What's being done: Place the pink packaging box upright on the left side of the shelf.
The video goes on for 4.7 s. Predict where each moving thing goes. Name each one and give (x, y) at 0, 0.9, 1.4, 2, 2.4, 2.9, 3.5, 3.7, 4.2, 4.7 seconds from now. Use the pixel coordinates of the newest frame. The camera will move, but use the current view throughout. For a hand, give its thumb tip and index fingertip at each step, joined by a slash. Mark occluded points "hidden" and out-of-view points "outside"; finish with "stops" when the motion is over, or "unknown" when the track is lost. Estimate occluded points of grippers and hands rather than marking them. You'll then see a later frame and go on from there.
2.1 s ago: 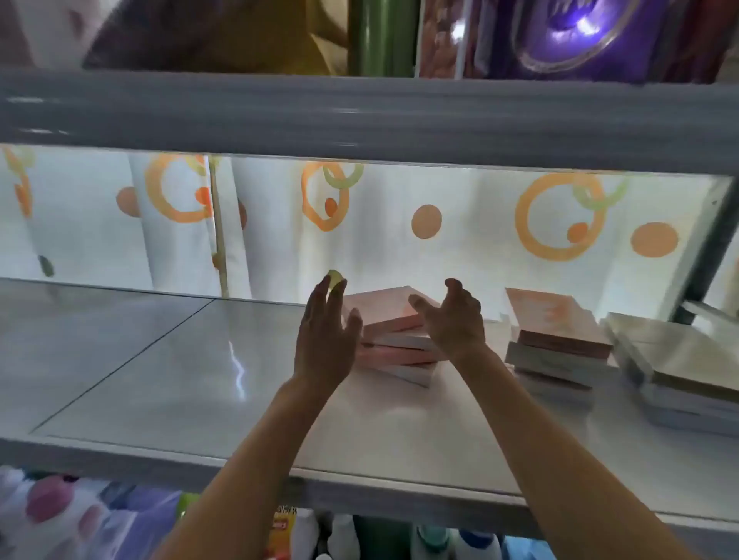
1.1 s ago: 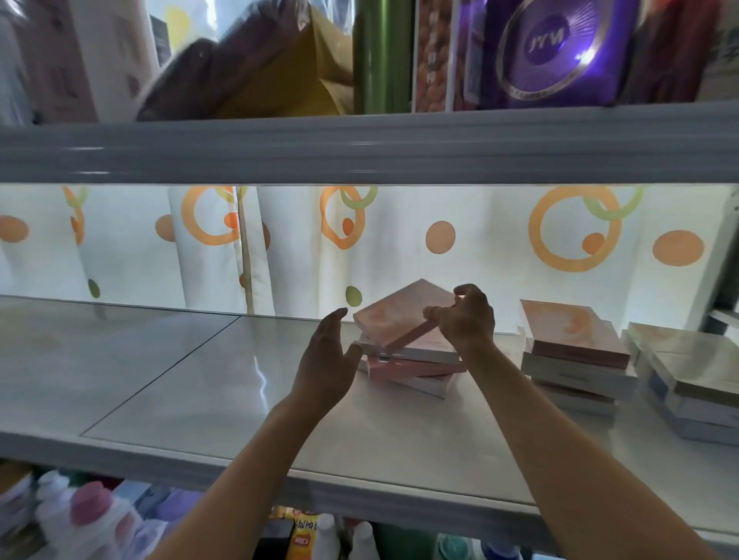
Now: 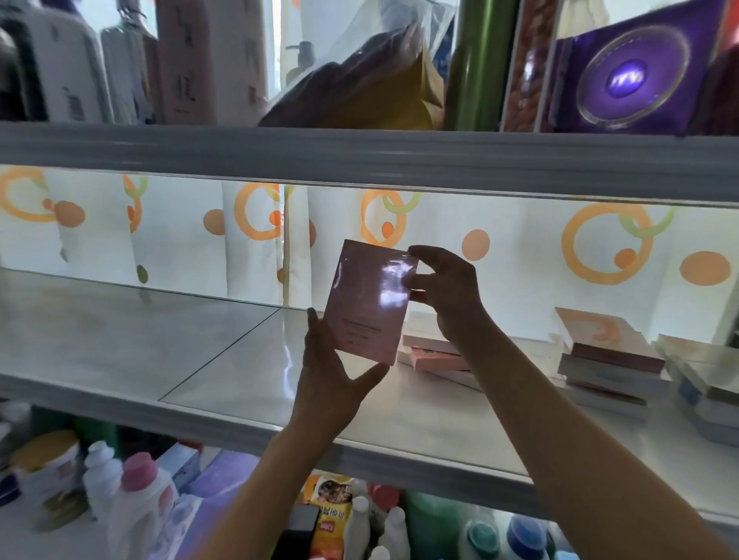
pink packaging box: (369, 301) (346, 325) (285, 333) (312, 293) (330, 293) (351, 305) (347, 315) stops
left hand: (394, 361)/(321, 304) (294, 347)/(377, 358) (234, 365)/(327, 365) (353, 330)/(294, 297) (345, 327)/(288, 300) (335, 329)/(332, 312) (334, 326)/(326, 318) (336, 324)/(326, 317) (328, 329)/(308, 307) (427, 318)/(432, 302)
right hand: (401, 279)/(406, 250) (402, 265)/(391, 258) (338, 263)/(326, 253) (333, 235)/(333, 246) (353, 279)/(358, 249) (381, 292)/(375, 266) (368, 304)/(369, 265) (367, 302)/(371, 265) (364, 302)/(380, 266) (465, 309)/(460, 284)

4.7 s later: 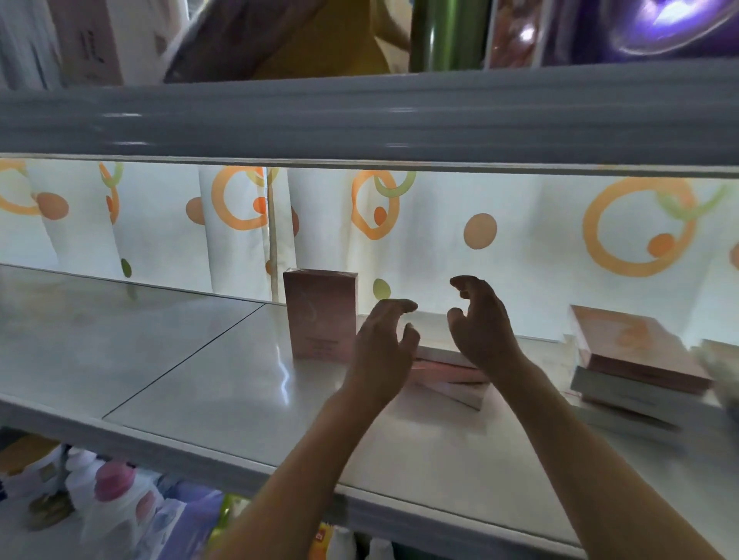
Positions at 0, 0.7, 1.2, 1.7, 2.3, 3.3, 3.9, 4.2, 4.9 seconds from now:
white box with red and blue lines: (433, 335) (442, 335) (447, 335) (453, 300) (458, 301) (451, 308) (452, 307) (452, 308) (466, 335)
left hand: (409, 324)/(416, 304) (437, 366)/(396, 321) (435, 358)/(406, 330) (431, 350)/(403, 301) (441, 350)/(404, 295) (429, 336)/(409, 295) (427, 342)/(408, 295) (419, 341)/(402, 294) (414, 346)/(406, 318)
right hand: (459, 311)/(453, 281) (479, 335)/(505, 337) (486, 335)/(493, 364) (497, 320)/(492, 301) (492, 320)/(505, 299) (502, 343)/(493, 287) (494, 324)/(504, 301) (490, 319)/(506, 300) (513, 343)/(531, 325)

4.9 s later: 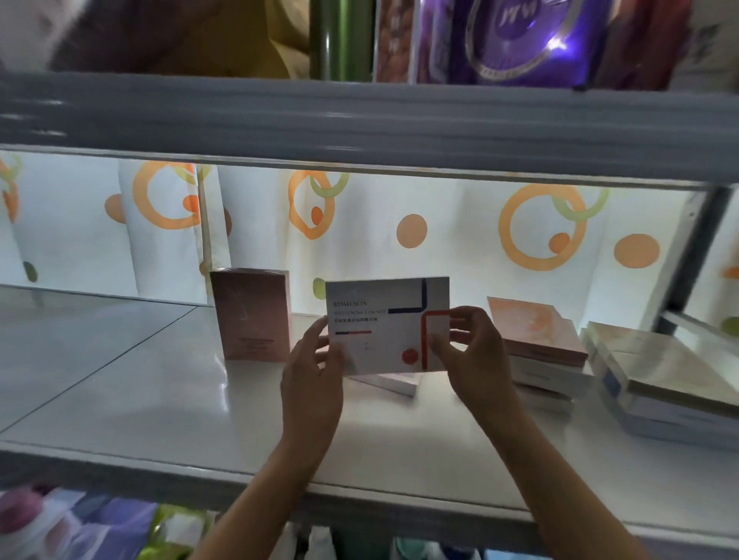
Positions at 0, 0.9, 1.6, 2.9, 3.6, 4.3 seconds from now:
white box with red and blue lines: (388, 326) (464, 389) (462, 390) (472, 385) (469, 416) (488, 397)
left hand: (339, 339)/(332, 312) (402, 403)/(405, 373) (412, 386)/(400, 347) (448, 356)/(456, 327) (462, 387)/(448, 342) (453, 385)/(435, 353)
right hand: (429, 331)/(446, 314) (506, 410)/(535, 382) (507, 351)/(516, 343) (498, 357)/(512, 333) (485, 368)/(499, 341) (531, 394)/(553, 362)

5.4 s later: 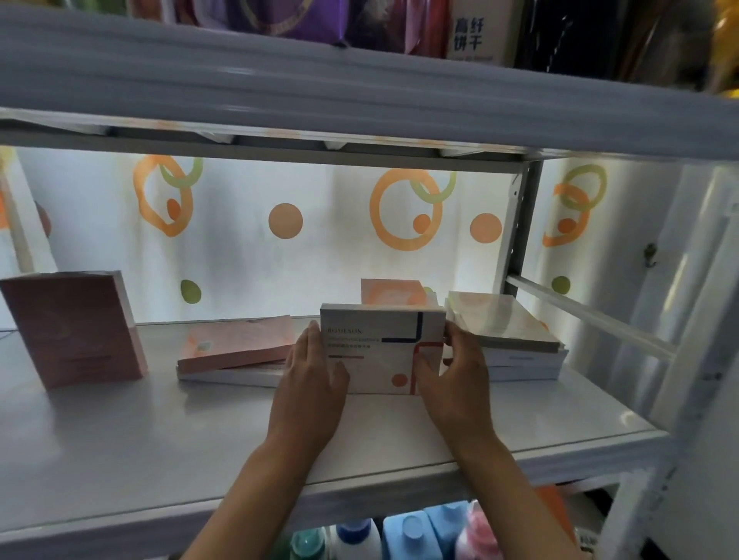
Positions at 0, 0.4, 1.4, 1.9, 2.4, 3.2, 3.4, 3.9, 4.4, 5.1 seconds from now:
white box with red and blue lines: (382, 350) (383, 347) (409, 354) stops
pink packaging box: (237, 343) (237, 343) (241, 342) (230, 303) (245, 318) (237, 342) (236, 343) (234, 340) (198, 325) (202, 334)
left hand: (339, 357)/(325, 318) (335, 346)/(302, 310) (212, 382)/(215, 353) (210, 346)/(197, 343) (232, 362)/(224, 350) (168, 348)/(192, 353) (168, 347)/(193, 352) (175, 345)/(180, 339) (208, 353)/(224, 336) (161, 362)/(174, 360)
right hand: (413, 348)/(434, 317) (418, 342)/(443, 319) (271, 363)/(250, 324) (253, 352)/(249, 347) (228, 330)/(228, 333) (271, 338)/(247, 334) (271, 339)/(247, 336) (265, 336)/(245, 335) (220, 355)/(211, 331) (240, 353)/(245, 330)

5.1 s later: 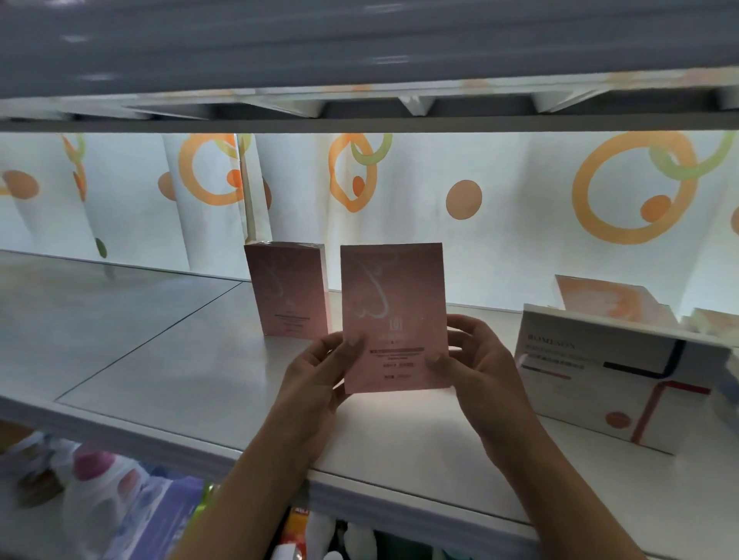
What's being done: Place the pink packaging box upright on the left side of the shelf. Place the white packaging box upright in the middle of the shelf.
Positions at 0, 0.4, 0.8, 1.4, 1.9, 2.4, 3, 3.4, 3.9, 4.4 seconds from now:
pink packaging box: (394, 318) (390, 322) (316, 311) (266, 312) (283, 307) (276, 309) stops
left hand: (361, 340)/(366, 338) (361, 344)/(348, 345) (278, 322)/(282, 323) (242, 318)/(247, 322) (258, 326)/(244, 304) (255, 323)/(243, 301) (249, 331)/(218, 310) (259, 339)/(258, 317) (380, 342)/(385, 311) (389, 360)/(378, 321)
right hand: (429, 345)/(435, 321) (425, 349)/(430, 324) (342, 335)/(354, 326) (298, 334)/(299, 330) (314, 333)/(310, 322) (310, 332)/(312, 320) (309, 329)/(324, 310) (381, 337)/(370, 319) (438, 365)/(435, 342) (447, 367)/(449, 348)

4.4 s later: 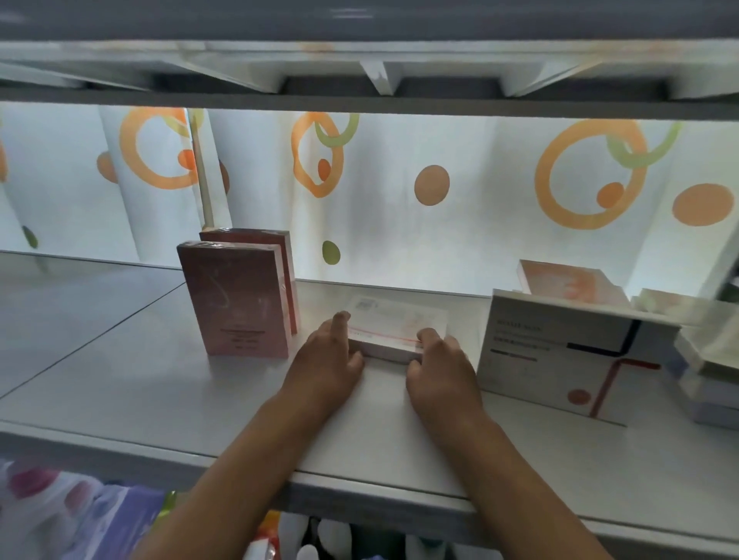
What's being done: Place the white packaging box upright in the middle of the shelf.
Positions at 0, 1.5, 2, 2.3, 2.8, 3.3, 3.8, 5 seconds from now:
white box with red and blue lines: (395, 328) (409, 309) (399, 301) (389, 282) (411, 308) (461, 308) (466, 316) (534, 350)
left hand: (360, 350)/(348, 310) (334, 289)/(343, 256) (345, 284)/(327, 260) (392, 290)/(387, 257) (405, 325)/(406, 282) (407, 318)/(378, 256) (463, 312)/(435, 256) (458, 313)/(458, 322)
right hand: (419, 354)/(420, 335) (475, 265)/(491, 235) (449, 273)/(472, 260) (431, 242)/(409, 240) (494, 265)/(452, 269) (557, 279)/(506, 279) (551, 285)/(494, 265) (585, 353)/(621, 314)

